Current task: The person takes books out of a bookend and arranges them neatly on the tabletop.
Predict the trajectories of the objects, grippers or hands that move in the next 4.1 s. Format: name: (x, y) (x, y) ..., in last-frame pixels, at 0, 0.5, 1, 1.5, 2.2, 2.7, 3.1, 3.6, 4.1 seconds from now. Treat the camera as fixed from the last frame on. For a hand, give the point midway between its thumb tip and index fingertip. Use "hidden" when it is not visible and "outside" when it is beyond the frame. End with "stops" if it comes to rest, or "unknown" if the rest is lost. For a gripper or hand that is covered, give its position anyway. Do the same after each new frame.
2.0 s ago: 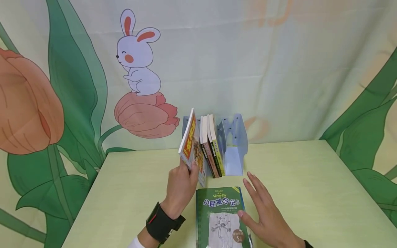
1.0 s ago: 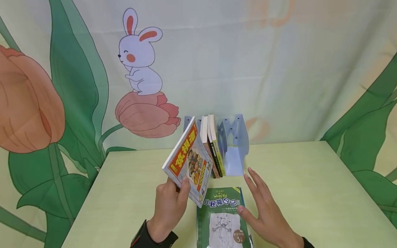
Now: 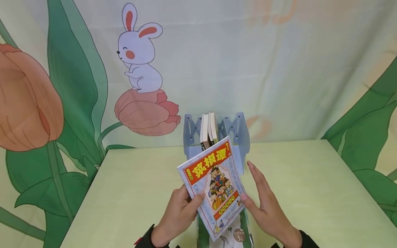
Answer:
pale blue book with red and yellow title: (213, 186) (222, 196) (223, 197) (224, 200) (225, 210) (226, 211) (226, 215) (226, 219) (226, 220)
left hand: (201, 178) (205, 184) (206, 184) (204, 181) (200, 181) (200, 181) (200, 185) (199, 190) (199, 191)
right hand: (236, 173) (235, 175) (234, 176) (234, 178) (233, 189) (233, 190) (231, 193) (230, 198) (230, 200)

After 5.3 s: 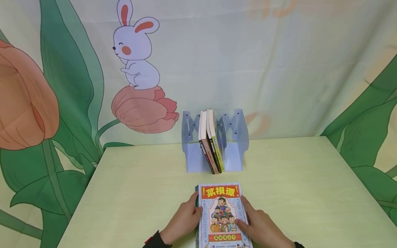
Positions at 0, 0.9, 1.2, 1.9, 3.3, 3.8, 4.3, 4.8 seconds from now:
left hand: (196, 189) (193, 176) (192, 168) (196, 149) (196, 141) (198, 140) (198, 141) (198, 144)
right hand: (227, 198) (231, 186) stops

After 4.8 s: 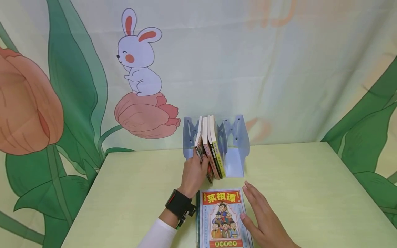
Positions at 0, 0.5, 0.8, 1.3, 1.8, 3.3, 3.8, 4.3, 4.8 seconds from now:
dark Sherlock Holmes cartoon book: (201, 149) (200, 151) (198, 152) (196, 155) (192, 161) (199, 176) (208, 186) (215, 193) (216, 192)
left hand: (199, 149) (198, 154) (197, 156) (192, 158) (187, 164) (188, 185) (196, 186) (201, 190) (198, 175)
right hand: (233, 192) (234, 191) (234, 190) (235, 190) (235, 190) (236, 170) (233, 163) (229, 166) (230, 166)

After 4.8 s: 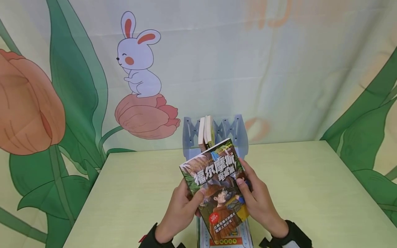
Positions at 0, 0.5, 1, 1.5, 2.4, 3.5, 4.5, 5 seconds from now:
dark Sherlock Holmes cartoon book: (217, 189) (222, 187) (223, 193) (224, 202) (224, 215) (225, 221) stops
left hand: (199, 173) (199, 174) (195, 175) (197, 180) (198, 189) (199, 196) (194, 189) (195, 170)
right hand: (230, 164) (236, 164) (233, 171) (233, 179) (231, 191) (230, 196) (230, 196) (231, 190)

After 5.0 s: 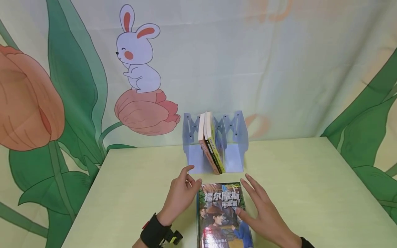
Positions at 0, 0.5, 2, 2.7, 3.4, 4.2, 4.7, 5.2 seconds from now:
peach and white illustrated book: (204, 145) (204, 145) (203, 144) (199, 140) (194, 140) (189, 144) (189, 149) (197, 153)
left hand: (194, 166) (196, 140) (203, 148) (199, 147) (192, 142) (185, 146) (183, 152) (189, 157)
right hand: (231, 186) (229, 187) (230, 187) (230, 186) (231, 184) (231, 182) (230, 172) (230, 159)

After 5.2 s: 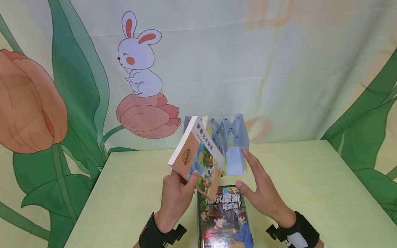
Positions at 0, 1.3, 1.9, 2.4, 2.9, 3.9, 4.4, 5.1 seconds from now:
peach and white illustrated book: (199, 159) (217, 185) (217, 186) (221, 183) (221, 187) (223, 205) (222, 212) (223, 220)
left hand: (190, 161) (205, 180) (203, 174) (199, 170) (195, 170) (197, 180) (198, 187) (199, 194)
right hand: (231, 162) (229, 160) (228, 163) (232, 164) (232, 169) (231, 183) (230, 189) (228, 196)

